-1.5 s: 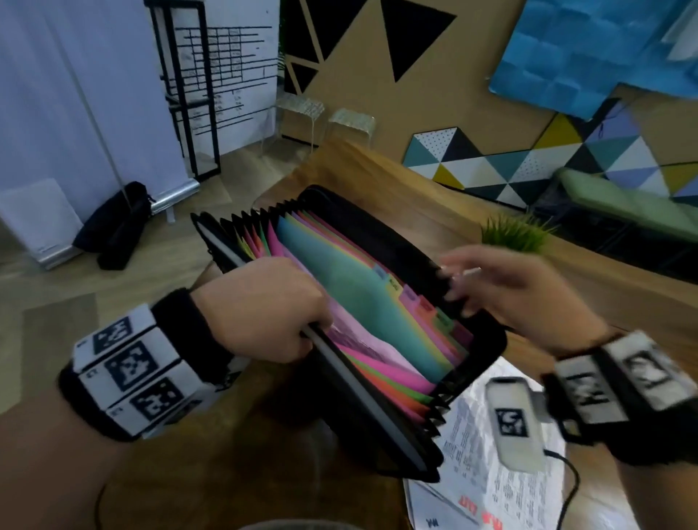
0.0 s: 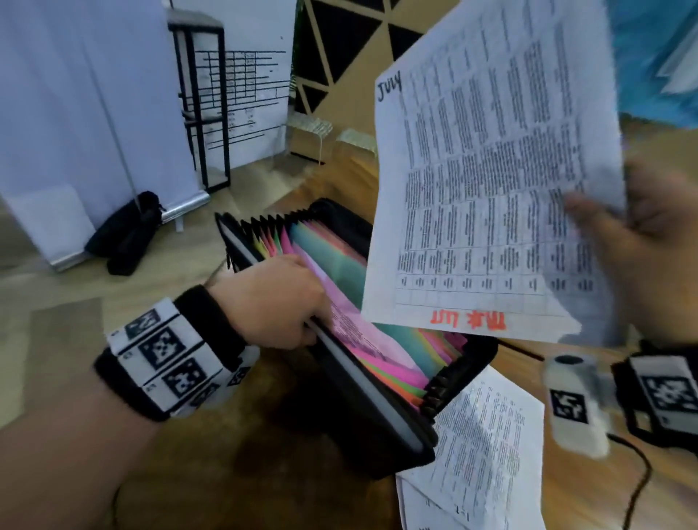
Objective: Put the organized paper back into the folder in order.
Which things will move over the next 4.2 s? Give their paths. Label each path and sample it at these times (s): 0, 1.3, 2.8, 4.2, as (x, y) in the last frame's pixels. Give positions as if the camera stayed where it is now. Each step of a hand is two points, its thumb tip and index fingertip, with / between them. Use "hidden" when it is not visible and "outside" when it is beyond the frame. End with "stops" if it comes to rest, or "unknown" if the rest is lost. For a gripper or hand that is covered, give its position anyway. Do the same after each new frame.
black accordion folder with colored dividers: (354, 333) (339, 332) (377, 321) (366, 325)
papers labeled July: (491, 175) (369, 327) hidden hidden
papers labeled August: (480, 448) (480, 448) (475, 449) (445, 470)
left hand: (322, 328)/(329, 327) (317, 339)/(325, 341) (338, 349)/(350, 343) (329, 340)/(319, 318)
right hand: (554, 190)/(563, 182) (398, 329)/(389, 333) (483, 481)/(551, 498) (493, 489)/(506, 478)

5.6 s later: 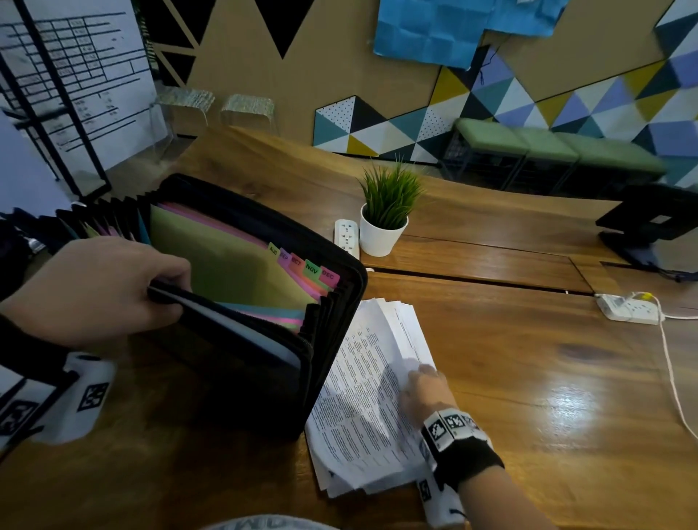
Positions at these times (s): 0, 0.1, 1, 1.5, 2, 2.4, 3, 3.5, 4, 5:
black accordion folder with colored dividers: (218, 301) (221, 300) (219, 299) (234, 295) (216, 303) (198, 327) (198, 328) (193, 303) (181, 305) (195, 329)
papers labeled August: (365, 393) (360, 390) (368, 384) (408, 377) (389, 95) (240, 192) (234, 232) (216, 270) (197, 284) (217, 347)
left hand: (176, 306)/(175, 310) (179, 305)/(175, 308) (173, 307)/(169, 311) (186, 318)/(196, 310) (177, 318)/(188, 309) (174, 312)/(190, 292) (158, 302)/(164, 269) (152, 293)/(160, 275) (168, 343)/(196, 268) (168, 311)/(204, 248)
right hand: (403, 386)/(405, 379) (399, 371)/(404, 366) (407, 379)/(409, 370) (458, 365)/(463, 363) (436, 135)/(438, 104) (297, 181)/(297, 159) (263, 210)/(239, 179) (291, 283)/(260, 285) (293, 266)/(272, 266) (396, 419)/(426, 391)

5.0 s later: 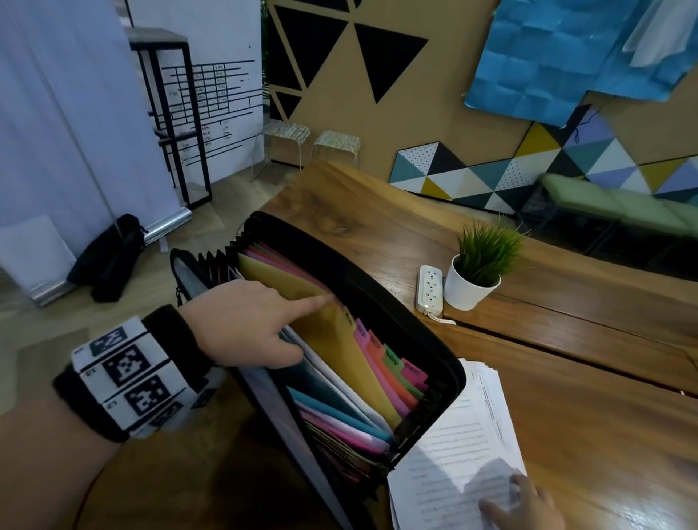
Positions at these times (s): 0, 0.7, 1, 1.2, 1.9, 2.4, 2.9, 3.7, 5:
black accordion folder with colored dividers: (322, 361) (317, 357) (320, 354) (319, 355) (335, 343) (343, 338) stops
papers labeled August: (338, 382) (339, 372) (345, 367) (344, 368) hidden hidden hidden hidden hidden
papers labeled September: (456, 454) (456, 454) (456, 454) (456, 454) (456, 454) (478, 465) (474, 466) (476, 475) (493, 485)
left hand: (304, 341)/(337, 287) (304, 332)/(323, 276) (303, 327)/(322, 275) (303, 327)/(323, 279) (341, 331)/(331, 330) (316, 343)/(321, 335) (326, 325)/(333, 320) (319, 322)/(333, 321) (314, 325)/(321, 327)
right hand: (475, 495)/(508, 471) (478, 489)/(510, 466) (476, 490)/(510, 465) (476, 491)/(508, 467) (473, 492)/(526, 469) (513, 505)/(523, 496) (476, 479)/(495, 463) (475, 464)/(497, 446) (477, 472)/(493, 433)

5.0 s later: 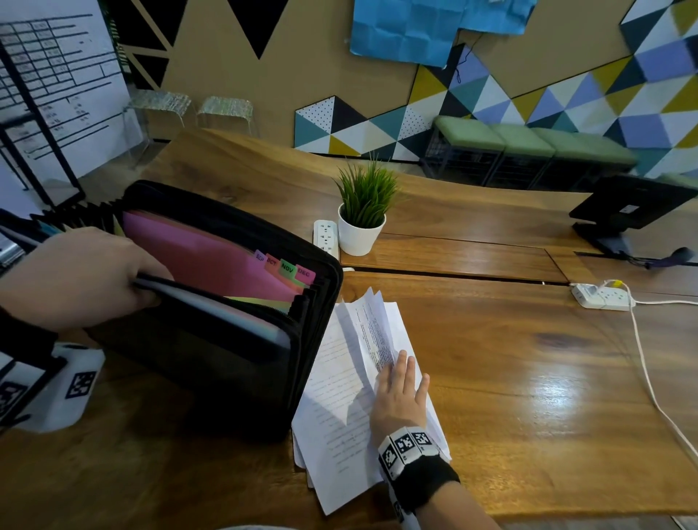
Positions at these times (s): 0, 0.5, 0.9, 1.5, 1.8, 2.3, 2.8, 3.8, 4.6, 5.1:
black accordion folder with colored dividers: (196, 304) (197, 304) (201, 304) (201, 304) (202, 304) (206, 303) (203, 303) (156, 328) (111, 329) (111, 342)
papers labeled September: (349, 404) (346, 400) (348, 399) (347, 396) (368, 383) (389, 365) (300, 31) (151, 260) (88, 324) (119, 369)
papers labeled October: hidden hidden hidden hidden hidden hidden (363, 359) (363, 359) (363, 359) (390, 375)
left hand: (158, 302)/(168, 303) (149, 305)/(180, 298) (144, 308)/(177, 298) (156, 303)/(182, 297) (157, 303)/(183, 296) (155, 313)/(182, 297) (159, 295)/(189, 291) (123, 314)/(140, 310) (73, 371)/(128, 322) (74, 367)/(141, 270)
right hand: (380, 396)/(391, 359) (384, 405)/(387, 357) (397, 369)/(400, 357) (388, 361)/(386, 354) (427, 382)/(442, 345) (436, 372)/(437, 366) (374, 105)/(380, 89) (221, 272)/(233, 261) (376, 310)/(378, 316) (382, 419)/(421, 403)

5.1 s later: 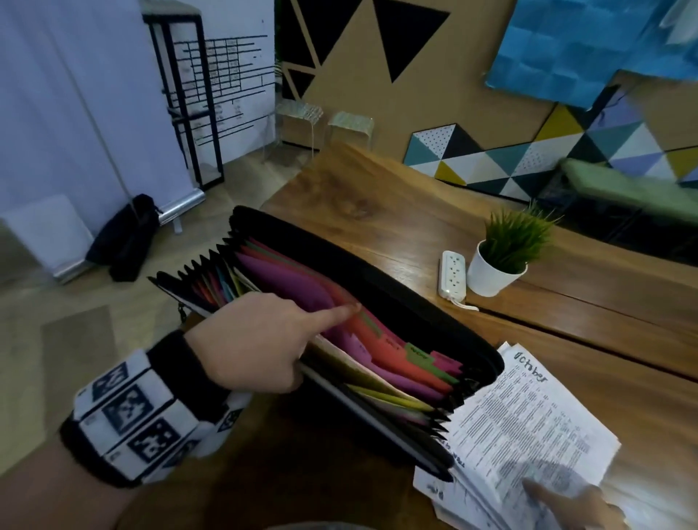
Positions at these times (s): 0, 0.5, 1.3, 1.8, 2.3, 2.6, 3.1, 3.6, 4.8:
black accordion folder with colored dividers: (338, 339) (352, 325) (376, 317) (382, 327) (366, 328) (344, 329) (325, 346) (325, 339) (325, 313)
papers labeled October: (523, 437) (528, 440) (535, 448) (672, 350) (487, 147) (449, 246) (412, 234) (393, 266) (322, 302)
left hand: (307, 352)/(372, 283) (344, 338)/(399, 309) (353, 297)/(369, 305) (331, 316)/(360, 317) (323, 316)/(348, 328) (299, 324)/(328, 327) (294, 324)/(322, 328) (295, 315)/(320, 321) (283, 315)/(352, 268)
right hand: (512, 482)/(553, 480) (540, 493)/(586, 491) (577, 497)/(585, 505) outside (543, 186)/(544, 183) (487, 200)/(483, 201) (449, 215)/(447, 219) (429, 252)/(438, 249) (441, 229)/(435, 226)

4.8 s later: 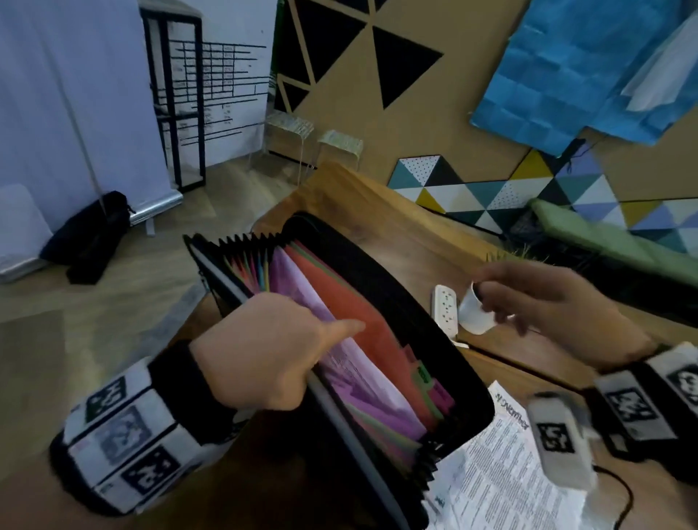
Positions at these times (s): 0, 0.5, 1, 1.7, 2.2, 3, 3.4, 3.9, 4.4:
black accordion folder with colored dividers: (349, 366) (316, 387) (340, 366) (343, 338) (342, 334) (372, 354) (381, 360) (383, 365) (377, 370)
papers labeled October: (349, 355) (338, 427) hidden hidden hidden hidden hidden hidden hidden
papers labeled November: (502, 470) hidden hidden (491, 476) (501, 494) (468, 499) (551, 457) (644, 212) (431, 254)
left hand: (304, 366)/(378, 318) (272, 396)/(368, 332) (337, 381)/(418, 343) (359, 354)/(383, 342) (360, 346)/(401, 334) (352, 373)/(356, 373) (352, 363)/(371, 379) (378, 339)/(408, 347) (371, 350)/(395, 344)

